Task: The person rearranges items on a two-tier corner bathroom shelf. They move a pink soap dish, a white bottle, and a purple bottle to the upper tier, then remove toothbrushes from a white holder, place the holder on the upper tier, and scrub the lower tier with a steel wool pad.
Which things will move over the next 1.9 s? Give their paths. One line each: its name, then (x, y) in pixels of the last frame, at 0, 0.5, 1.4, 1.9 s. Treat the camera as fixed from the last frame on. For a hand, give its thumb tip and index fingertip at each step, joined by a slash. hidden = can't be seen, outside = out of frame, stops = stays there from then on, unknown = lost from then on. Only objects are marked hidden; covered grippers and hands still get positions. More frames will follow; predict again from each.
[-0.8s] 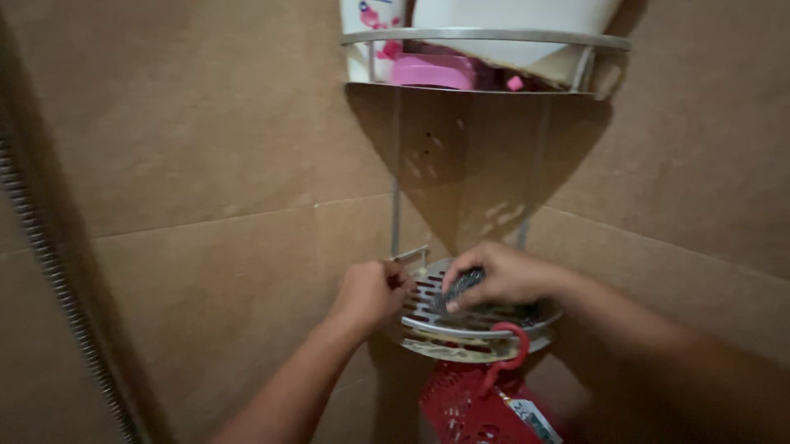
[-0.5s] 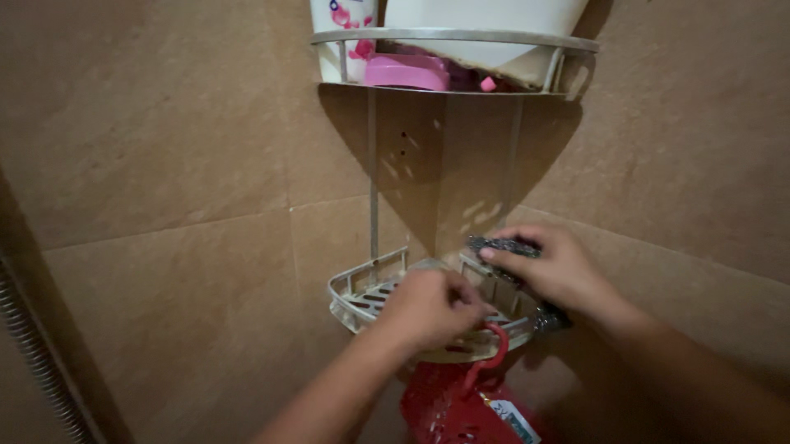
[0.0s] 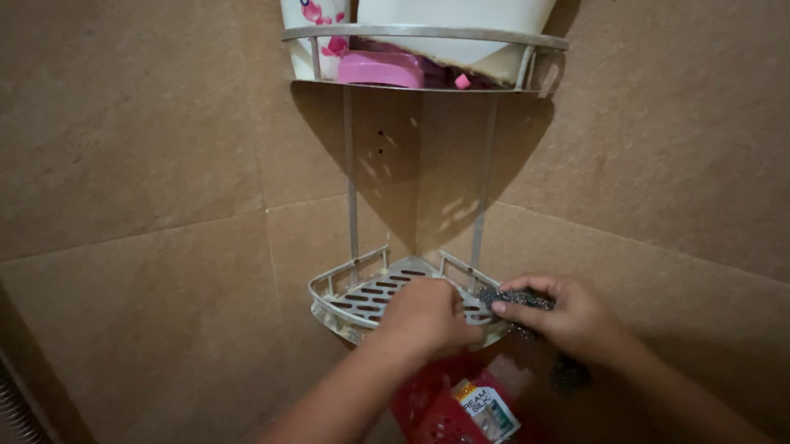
steel wool pad: (518, 300) (489, 347) (466, 350) (449, 356)
red plastic basket with hook: (449, 401) (391, 421) (382, 429) (390, 427)
left hand: (474, 337)/(454, 329) (413, 338)/(403, 333) stops
right hand: (500, 310)/(495, 304) (476, 360)/(470, 340) (466, 357)/(463, 336) (450, 362)/(446, 337)

